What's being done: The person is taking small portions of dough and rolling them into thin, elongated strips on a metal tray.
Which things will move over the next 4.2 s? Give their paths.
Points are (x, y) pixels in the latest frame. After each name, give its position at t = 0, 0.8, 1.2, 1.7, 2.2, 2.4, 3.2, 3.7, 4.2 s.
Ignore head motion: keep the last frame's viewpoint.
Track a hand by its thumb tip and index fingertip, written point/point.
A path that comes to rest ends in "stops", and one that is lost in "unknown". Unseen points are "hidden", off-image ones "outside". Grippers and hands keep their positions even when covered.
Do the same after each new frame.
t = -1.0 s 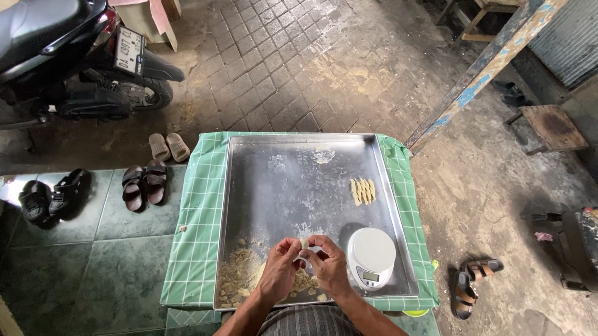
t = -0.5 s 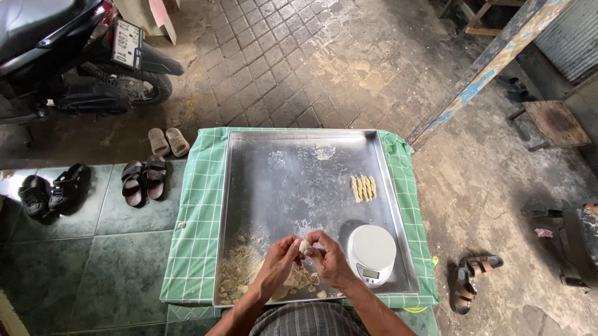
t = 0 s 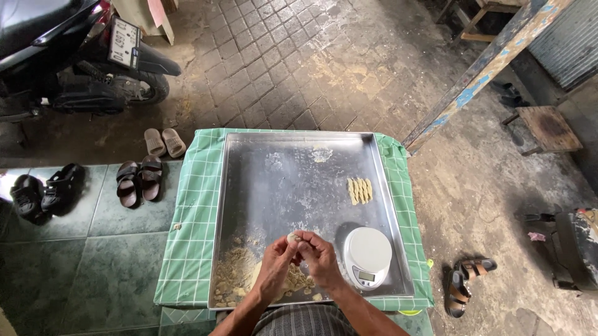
small piece of dough: (293, 240) (294, 244) (295, 240) (298, 241) (297, 247) (300, 248) (302, 243) (306, 241) (303, 238)
left hand: (297, 243)/(305, 250) (295, 246)/(293, 246) (291, 240)/(291, 249) (292, 242)/(297, 249) (292, 242)/(299, 252) (293, 240)/(299, 253) (297, 238)/(300, 245) (300, 241)/(305, 238) (298, 236)/(302, 233)
right hand: (299, 245)/(291, 236) (300, 244)/(295, 243) (299, 242)/(293, 234) (299, 240)/(299, 245) (300, 245)/(298, 248) (304, 245)/(302, 237) (308, 237)/(309, 233) (311, 239)/(305, 238) (305, 238)/(304, 240)

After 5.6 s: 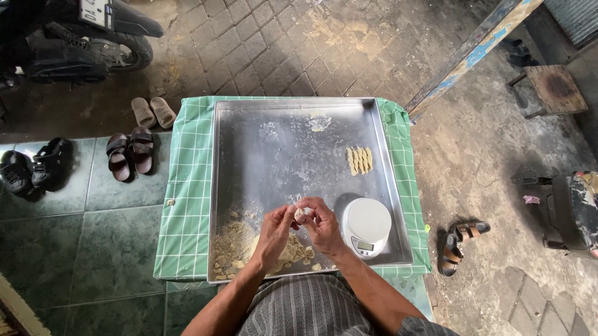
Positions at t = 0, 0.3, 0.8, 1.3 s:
left hand: (294, 208)/(302, 221) (292, 212)/(301, 223) (291, 211)/(301, 217) (297, 215)/(296, 210)

